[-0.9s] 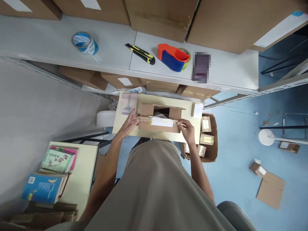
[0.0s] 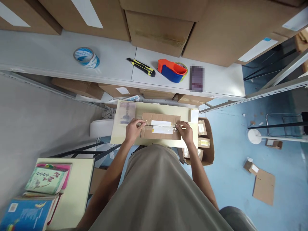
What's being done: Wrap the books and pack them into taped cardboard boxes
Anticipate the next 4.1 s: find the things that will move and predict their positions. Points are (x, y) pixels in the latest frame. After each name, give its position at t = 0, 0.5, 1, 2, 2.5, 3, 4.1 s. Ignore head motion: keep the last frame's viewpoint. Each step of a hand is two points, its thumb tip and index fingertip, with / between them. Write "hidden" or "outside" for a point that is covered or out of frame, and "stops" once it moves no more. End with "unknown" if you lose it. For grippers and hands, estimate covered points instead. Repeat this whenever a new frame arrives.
brown cardboard box with white labels: (161, 126) (159, 124) (159, 124) (159, 124) (159, 124) (159, 124) (153, 126)
orange and blue tape dispenser: (172, 71) (172, 71) (171, 69) (156, 127) (158, 130) (154, 135) (145, 127)
left hand: (145, 123)/(145, 123) (147, 112)/(149, 110) (168, 88)/(173, 87) (146, 133)/(142, 123) (144, 137)/(146, 130) (141, 128)/(140, 129) (138, 124)/(137, 127)
right hand: (177, 125)/(177, 125) (180, 109)/(179, 106) (171, 78)/(174, 73) (153, 137)/(157, 128) (154, 140)/(159, 130) (153, 142)/(158, 136) (135, 131)/(153, 130)

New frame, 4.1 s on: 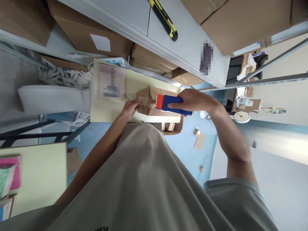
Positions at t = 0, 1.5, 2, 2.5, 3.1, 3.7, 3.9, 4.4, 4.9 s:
brown cardboard box with white labels: (154, 103) (164, 107) (165, 104) (160, 103) (161, 102) (163, 104) (162, 104) (181, 107) (181, 107)
orange and blue tape dispenser: (173, 104) (175, 102) (189, 106) (198, 108) (186, 109) (184, 104) (184, 105) (199, 49) (192, 46)
left hand: (144, 99)/(140, 103) (152, 106)/(153, 100) (151, 106)/(151, 98) (151, 106)/(147, 97) (156, 105)/(147, 96) (157, 103)/(151, 103) (153, 102)/(148, 104) (204, 82)/(213, 66) (158, 91)/(149, 82)
right hand: (167, 108)/(182, 108) (167, 99)/(180, 100) unknown

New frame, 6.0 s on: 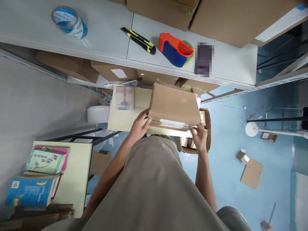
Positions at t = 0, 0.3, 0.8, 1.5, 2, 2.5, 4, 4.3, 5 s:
brown cardboard box with white labels: (174, 107) (157, 111) (156, 113) (159, 109) (162, 110) stops
book wrapped in translucent white wrap: (125, 99) (125, 99) (125, 99) (125, 99) (125, 99) hidden (94, 99) (139, 103) (162, 106)
white packing sheet: hidden (166, 84) (160, 93) (153, 108) (150, 109) (150, 109) (150, 108) hidden hidden
left hand: (152, 121)/(153, 112) (140, 123)/(140, 118) (138, 105)/(139, 104) (142, 115)/(139, 108) (126, 106)/(127, 106) unknown
right hand: (191, 127)/(189, 123) (173, 128)/(172, 123) (177, 113)/(174, 111) (176, 114)/(176, 114) (177, 113)/(179, 112) (172, 113)/(176, 109) (141, 112)/(140, 105) (150, 109)/(148, 100) (171, 105)/(167, 97)

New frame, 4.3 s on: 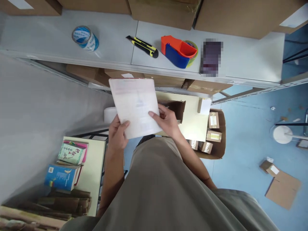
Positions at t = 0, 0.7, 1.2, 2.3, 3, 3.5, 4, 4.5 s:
brown cardboard box with white labels: (174, 111) (174, 111) (174, 111) (174, 111) (174, 111) (163, 114) (162, 115) (163, 111)
book wrapped in translucent white wrap: (136, 107) (158, 111) (158, 113) (157, 116) (161, 115) (159, 118) (159, 118) hidden
left hand: (131, 121)/(129, 113) (150, 106)/(158, 100) (150, 111)/(154, 110) (150, 111)/(155, 108) (157, 114)/(158, 107) (153, 124)/(146, 107) (155, 126)/(147, 108) (154, 111)/(151, 107)
right hand: (148, 113)/(148, 104) (170, 108)/(167, 100) (167, 111)/(162, 106) (167, 112)/(162, 107) (170, 114)/(166, 108) (177, 106)/(179, 96) (177, 110)/(177, 109) (179, 115)/(179, 108)

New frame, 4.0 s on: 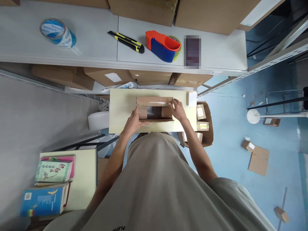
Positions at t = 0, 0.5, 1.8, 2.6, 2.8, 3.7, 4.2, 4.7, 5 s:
orange and blue tape dispenser: (163, 46) (163, 46) (163, 46) (154, 101) (152, 110) (142, 122) (136, 121) (139, 105) (135, 100)
left hand: (149, 122)/(139, 106) (146, 108)/(143, 104) (141, 73)/(145, 71) (150, 115)/(148, 112) (147, 122)/(146, 120) (117, 121)/(121, 112) (117, 114)/(122, 116) (119, 106)/(122, 109) (130, 106)/(131, 109)
right hand: (169, 103)/(168, 103) (171, 108)/(170, 102) (170, 67)/(169, 54) (150, 112)/(154, 106) (146, 120)/(150, 114) (141, 130)/(144, 124) (136, 129)/(141, 120) (131, 108)/(146, 108) (127, 103)/(144, 103)

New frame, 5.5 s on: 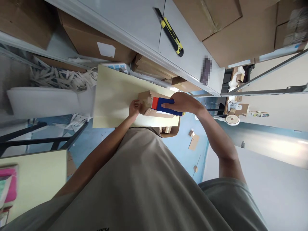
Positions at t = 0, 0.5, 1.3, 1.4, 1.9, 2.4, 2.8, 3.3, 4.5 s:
brown cardboard box with white labels: (154, 105) (159, 109) (161, 108) (160, 108) (163, 107) stops
orange and blue tape dispenser: (167, 106) (164, 103) (178, 105) (176, 104) (189, 104) (201, 109) (191, 108) (182, 108) (185, 106)
left hand: (142, 103)/(139, 101) (151, 109)/(154, 96) (150, 106)/(150, 100) (150, 105)/(149, 98) (151, 106)/(151, 100) (149, 108)/(150, 101) (151, 105)/(148, 101) (153, 105)/(151, 101) (152, 105)/(148, 97)
right hand: (160, 107)/(174, 110) (155, 104)/(167, 102) (169, 106)/(177, 104) (166, 104)/(173, 101) (180, 104)/(187, 103) (198, 110)/(199, 109) (187, 109)/(188, 108) (181, 110)/(180, 107) (185, 110)/(180, 109)

